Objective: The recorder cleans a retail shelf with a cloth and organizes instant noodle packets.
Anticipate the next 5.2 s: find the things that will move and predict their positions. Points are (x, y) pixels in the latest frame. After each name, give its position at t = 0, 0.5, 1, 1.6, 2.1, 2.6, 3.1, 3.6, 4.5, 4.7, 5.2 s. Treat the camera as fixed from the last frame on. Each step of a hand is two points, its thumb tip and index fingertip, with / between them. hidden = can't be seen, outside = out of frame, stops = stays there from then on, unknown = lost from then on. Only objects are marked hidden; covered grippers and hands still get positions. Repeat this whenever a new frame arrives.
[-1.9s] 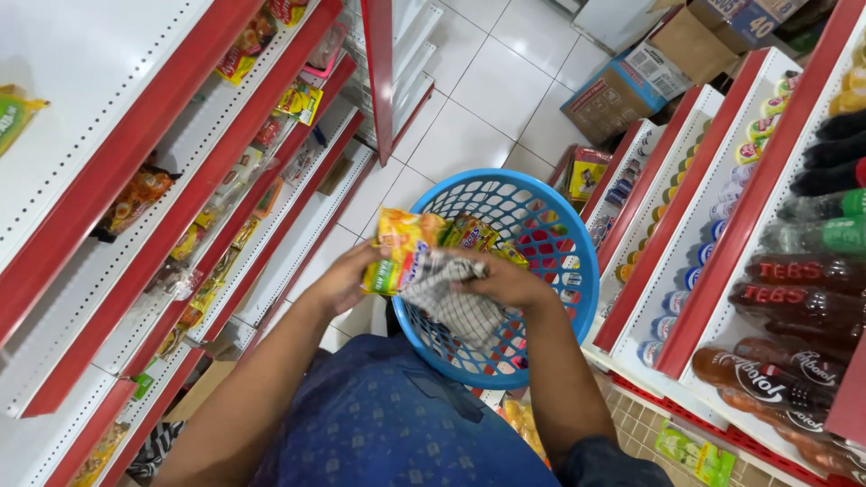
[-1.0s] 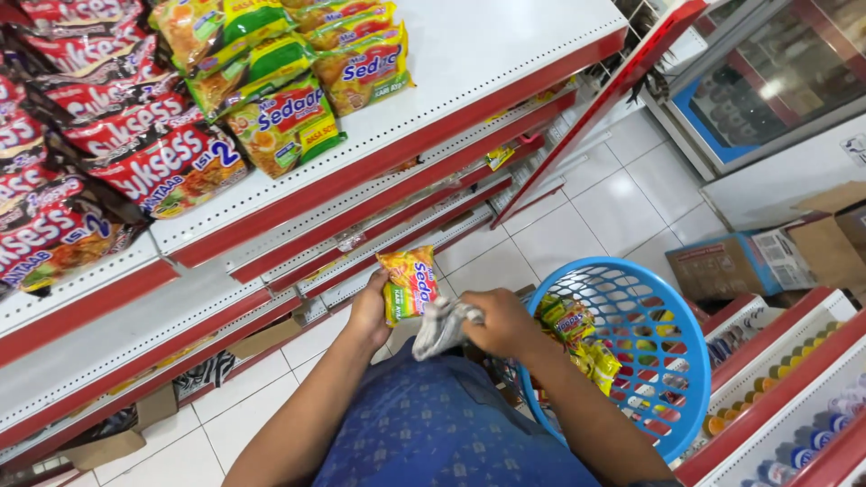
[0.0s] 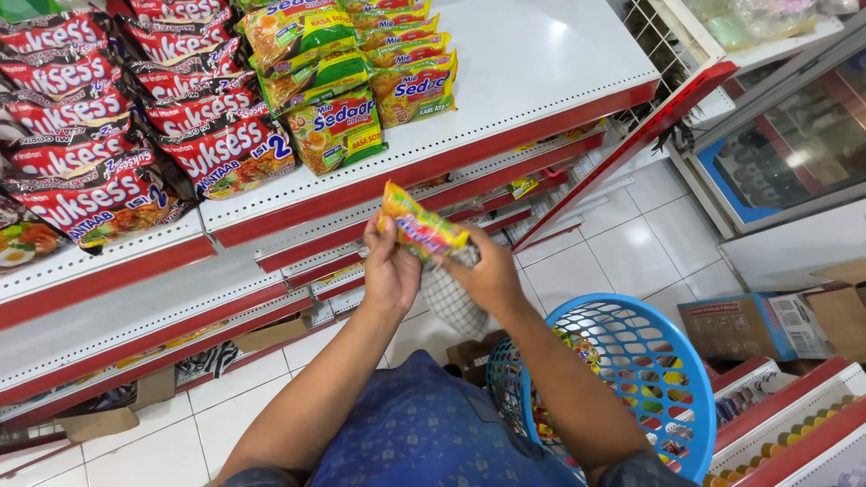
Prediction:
checkered cloth: (455, 296) (473, 170) (460, 159) (516, 269) (608, 386) (607, 380) (566, 383) (536, 385) (509, 367) (544, 311) (424, 312)
blue plastic basket: (616, 392) (616, 392) (616, 392) (616, 392) (616, 392) (616, 392) (613, 393) (624, 395) (626, 419) stops
yellow Mie Sedaap noodle packet: (424, 226) (416, 120) (402, 100) (404, 102) (417, 102) stops
yellow Mie Sedaap noodle packet: hidden hidden hidden hidden hidden hidden hidden hidden (460, 297) (440, 309) (415, 279)
left hand: (386, 223)/(384, 208) (442, 184)/(434, 160) (431, 136)/(430, 103) (442, 131)/(436, 107) (577, 341)/(566, 330) (595, 360)/(613, 338) (545, 344)/(550, 329) (550, 348)/(553, 334) (446, 258)/(463, 262) (416, 269)/(428, 273) (411, 269)/(433, 283)
right hand: (435, 261)/(453, 226) (448, 126)/(448, 99) (441, 113)/(458, 98) (526, 230)/(530, 224) (658, 375)/(656, 373) (595, 378)/(603, 374) (498, 355)/(503, 345) (549, 394)/(553, 391) (523, 371)/(537, 354) (541, 327)/(545, 313) (432, 353)/(421, 329)

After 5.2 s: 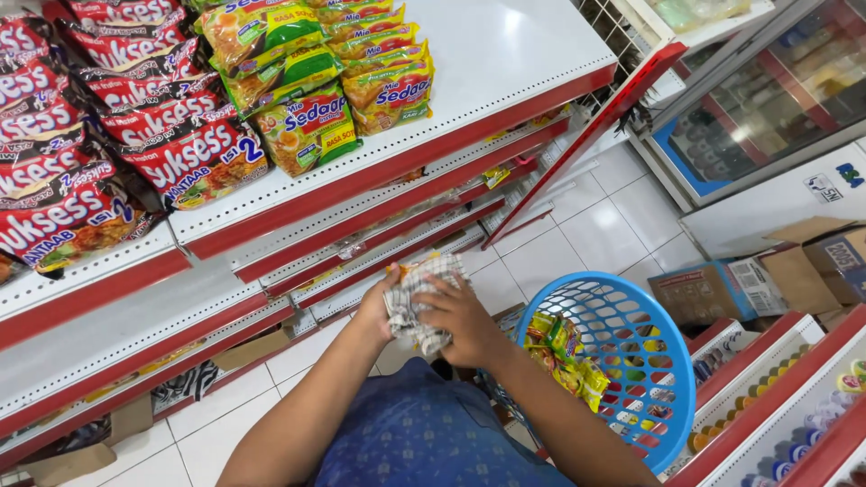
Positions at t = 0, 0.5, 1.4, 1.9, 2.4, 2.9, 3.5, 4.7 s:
checkered cloth: (419, 299) (485, 267) (434, 304) (464, 239) (442, 136) (438, 131) (437, 133) (475, 180)
yellow Mie Sedaap noodle packet: (406, 271) (412, 294) (390, 267) (422, 198) (395, 100) stops
left hand: (401, 261)/(424, 273) (414, 263)/(425, 273) (360, 236)/(398, 242) (400, 209)/(384, 204) (413, 142)/(404, 117) (405, 119)/(404, 96) (404, 116)/(405, 100) (439, 120)/(434, 101)
right hand: (431, 338)/(419, 315) (496, 284)/(490, 277) (447, 302)/(442, 302) (453, 213)/(458, 189) (426, 107)/(432, 83) (426, 105)/(431, 85) (427, 107)/(432, 90) (473, 154)/(486, 136)

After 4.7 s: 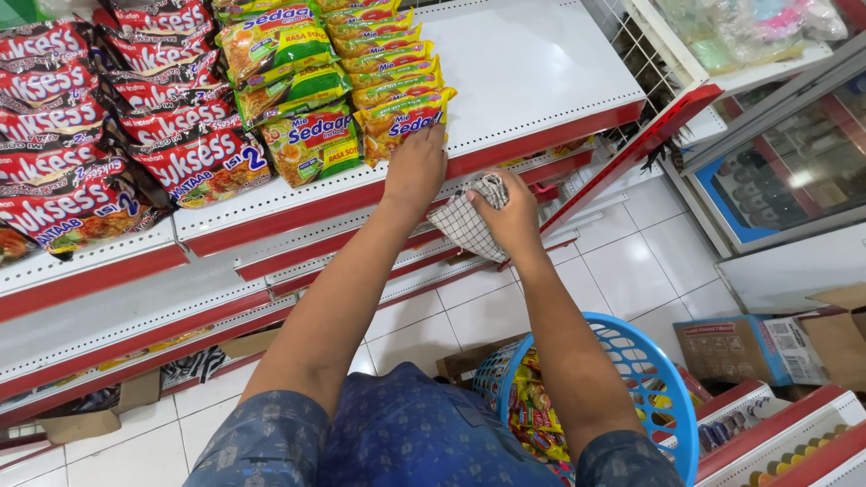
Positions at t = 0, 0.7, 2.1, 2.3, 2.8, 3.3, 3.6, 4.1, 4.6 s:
checkered cloth: (470, 219) (472, 261) (469, 287) (469, 287) (468, 288) (472, 291) (462, 318) (423, 362) (419, 374)
yellow Mie Sedaap noodle packet: (405, 123) (405, 121) (411, 115) (412, 114) (419, 121) (419, 142) stops
left hand: (443, 153)/(440, 134) (440, 156)/(436, 136) (423, 146)/(435, 117) (419, 141)/(434, 112) (429, 148)/(442, 123) (472, 223)/(456, 215) (449, 305)/(453, 312) (419, 334)/(424, 341) (420, 360)/(415, 362)
right hand: (469, 194)/(486, 176) (471, 237)/(485, 221) (468, 264)/(474, 255) (468, 264)/(474, 256) (467, 265)/(470, 257) (479, 268)/(484, 267) (483, 303)/(480, 301) (443, 358)/(438, 354) (428, 377)/(426, 375)

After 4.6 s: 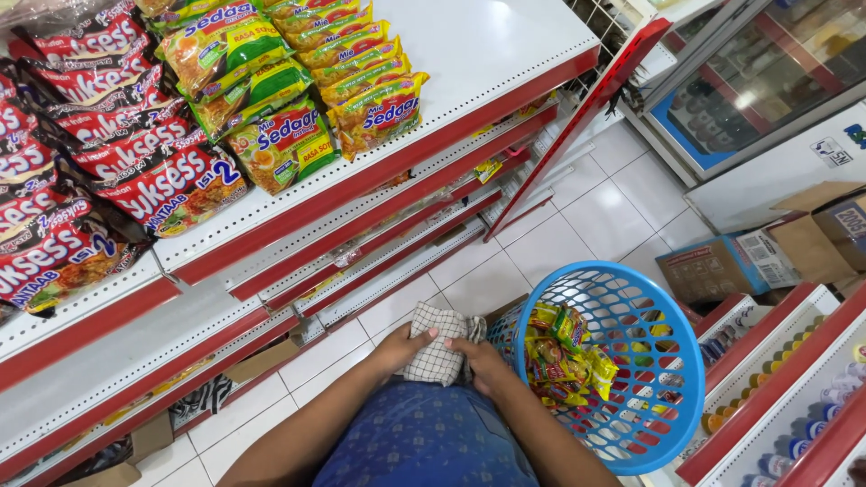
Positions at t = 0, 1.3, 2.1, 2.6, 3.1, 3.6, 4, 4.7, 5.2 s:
checkered cloth: (438, 344) (601, 369) (548, 404) (559, 405) (585, 371) (495, 241) (371, 308) (341, 262) (376, 393)
yellow Indomie Kari Ayam noodle packet: hidden hidden hidden hidden (569, 299) (438, 305) (407, 313) (342, 327) (336, 332)
left hand: (437, 328)/(432, 333) (581, 349)/(579, 339) (551, 353)/(553, 349) (549, 358)/(546, 355) (549, 284)/(560, 284) (423, 291)/(426, 274) (372, 302)/(389, 297) (313, 279)/(364, 280) (299, 285)/(353, 293)
right hand: (447, 343)/(444, 344) (606, 389)/(618, 385) (551, 382)/(566, 379) (559, 388)/(569, 392) (589, 345)/(583, 336) (503, 276)/(510, 250) (380, 350)/(371, 319) (344, 290)/(353, 270) (385, 370)/(398, 381)

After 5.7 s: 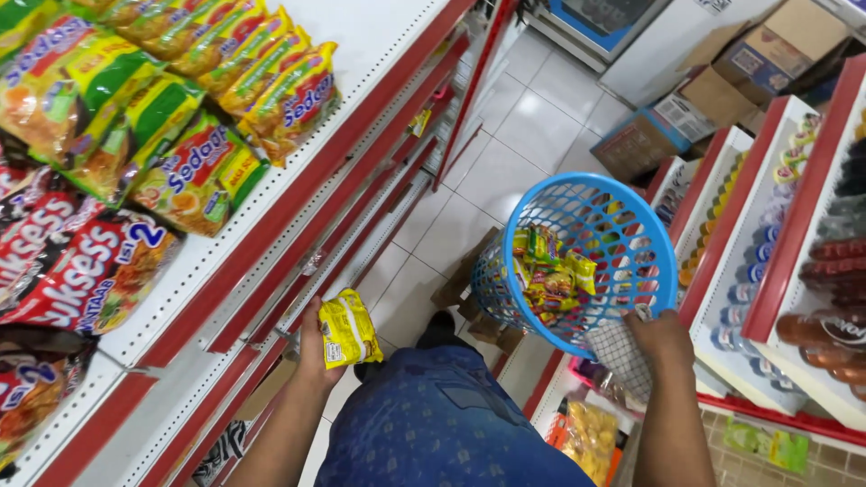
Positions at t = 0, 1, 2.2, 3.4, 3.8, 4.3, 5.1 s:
checkered cloth: (620, 353) (652, 253) (666, 223) (694, 118) (692, 113) (682, 104) (547, 116)
blue plastic basket: (586, 266) (576, 247) (594, 207) (629, 108) (630, 95) (629, 90) (624, 72)
yellow Indomie Kari Ayam noodle packet: (348, 329) (519, 177) (534, 134) (586, 46) (591, 39) (586, 48) (511, 69)
left hand: (316, 298)/(354, 298) (526, 183)/(511, 177) (540, 141)/(530, 142) (574, 62)/(560, 65) (574, 53)/(559, 54) (569, 54)/(553, 60) (458, 101)/(470, 116)
right hand: (623, 313)/(663, 317) (652, 223)/(664, 227) (676, 192)/(689, 201) (698, 87)/(707, 96) (698, 82)/(707, 91) (687, 75)/(696, 81) (510, 93)/(503, 113)

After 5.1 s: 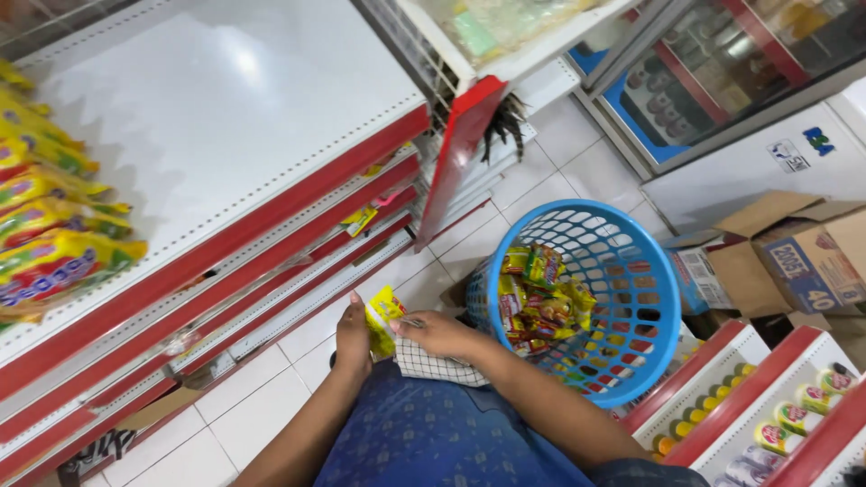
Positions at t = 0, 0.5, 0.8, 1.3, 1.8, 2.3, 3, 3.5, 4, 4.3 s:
checkered cloth: (436, 361) (332, 377) (321, 345) (242, 109) (171, 82) (143, 82) (205, 83) (507, 182) (616, 378) (553, 318)
yellow Indomie Kari Ayam noodle packet: (383, 321) (228, 336) (154, 342) (39, 89) (34, 41) outside outside outside hidden hidden
left hand: (352, 296)/(374, 304) (277, 367)/(289, 351) (209, 335)/(233, 313) (91, 124)/(128, 112) (140, 107)/(65, 88) (140, 108)/(87, 88) (172, 102)/(146, 80) (233, 104)/(238, 90) (343, 191)/(347, 200) (517, 332)/(524, 332)
right hand: (393, 328)/(399, 326) (314, 318)/(318, 308) (288, 289)/(290, 276) (166, 92)/(158, 65) (105, 57)/(92, 31) (58, 54)/(62, 16) (156, 60)/(196, 53) (496, 223)/(515, 176) (600, 381)/(611, 373) (574, 344)/(574, 320)

